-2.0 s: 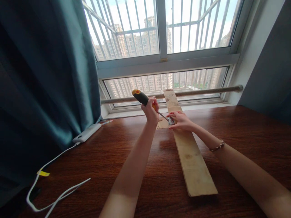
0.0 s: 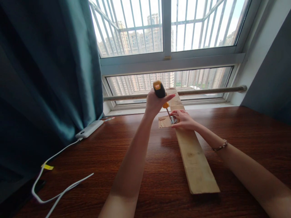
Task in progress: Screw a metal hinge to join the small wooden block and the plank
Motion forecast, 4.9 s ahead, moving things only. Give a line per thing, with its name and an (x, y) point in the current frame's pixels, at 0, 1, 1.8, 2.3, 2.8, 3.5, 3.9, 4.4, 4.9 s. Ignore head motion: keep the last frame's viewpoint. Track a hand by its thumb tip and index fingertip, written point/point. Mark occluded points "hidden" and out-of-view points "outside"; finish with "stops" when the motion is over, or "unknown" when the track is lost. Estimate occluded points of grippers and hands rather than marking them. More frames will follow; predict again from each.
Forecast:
black and yellow screwdriver: (163, 99) (165, 100) (173, 95) (171, 97) (166, 98) (165, 96) (164, 96) (176, 98) (164, 98)
left hand: (174, 95)/(164, 93) (172, 92)/(163, 84) (185, 95)/(173, 76) (182, 95)/(172, 77) (178, 96)/(160, 76) (173, 94)/(160, 78) (169, 93)/(159, 78) (185, 100)/(176, 90) (173, 98)/(164, 89)

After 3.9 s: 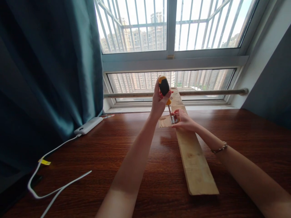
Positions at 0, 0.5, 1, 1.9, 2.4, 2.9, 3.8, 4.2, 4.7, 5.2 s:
black and yellow screwdriver: (166, 95) (179, 98) (166, 97) (170, 97) (178, 96) (181, 99) (183, 98) (178, 96) (174, 96) (174, 98)
left hand: (172, 92)/(162, 77) (188, 100)/(179, 90) (175, 97)/(166, 88) (180, 95)/(172, 94) (181, 100)/(179, 93) (191, 102)/(184, 100) (190, 104)/(185, 100) (185, 99)/(180, 97) (179, 101)/(177, 94) (185, 100)/(177, 99)

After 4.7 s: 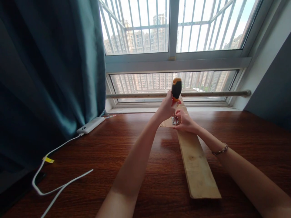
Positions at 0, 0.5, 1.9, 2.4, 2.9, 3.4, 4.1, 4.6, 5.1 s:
black and yellow screwdriver: (176, 97) (175, 99) (185, 99) (178, 98) (174, 97) (177, 102) (177, 97) (179, 101) (179, 98)
left hand: (180, 102)/(178, 96) (186, 101)/(179, 101) (188, 107)/(186, 101) (186, 104)/(182, 102) (180, 104)/(178, 99) (187, 103)/(179, 109) (180, 100)/(179, 104) (185, 106)/(180, 105) (181, 103)/(180, 101)

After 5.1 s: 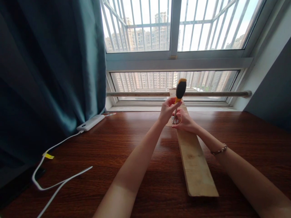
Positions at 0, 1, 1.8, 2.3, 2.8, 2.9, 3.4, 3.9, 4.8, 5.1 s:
black and yellow screwdriver: (179, 97) (171, 98) (176, 95) (164, 88) (160, 89) (161, 89) (167, 94) (165, 92) (170, 95) (172, 96)
left hand: (181, 102)/(180, 100) (182, 100)/(172, 98) (181, 99)/(178, 99) (168, 86)/(170, 88) (167, 89)/(165, 88) (167, 90)/(165, 89) (174, 96)/(171, 94) (172, 95)/(170, 93) (176, 97)/(173, 96) (179, 99)/(175, 98)
right hand: (172, 126)/(175, 115) (173, 127)/(176, 115) (172, 126)/(176, 115) (173, 127)/(175, 115) (172, 126)/(175, 114) (172, 126)/(175, 114) (174, 127)/(174, 114) (175, 127)/(177, 114) (195, 120)/(196, 120) unknown

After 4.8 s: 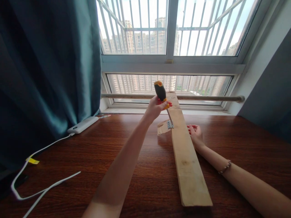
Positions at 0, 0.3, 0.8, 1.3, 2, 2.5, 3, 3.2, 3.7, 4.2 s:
black and yellow screwdriver: (164, 99) (166, 101) (167, 100) (167, 100) (165, 103) (165, 103) (170, 103) (169, 102) (170, 103) (172, 102)
left hand: (170, 102)/(167, 100) (173, 104)/(169, 102) (174, 103)/(169, 101) (175, 103)/(171, 101) (175, 107)/(168, 101) (171, 102)/(167, 100) (176, 106)/(172, 99) (176, 104)/(172, 99) (178, 106)/(171, 102) (177, 107)/(175, 103)

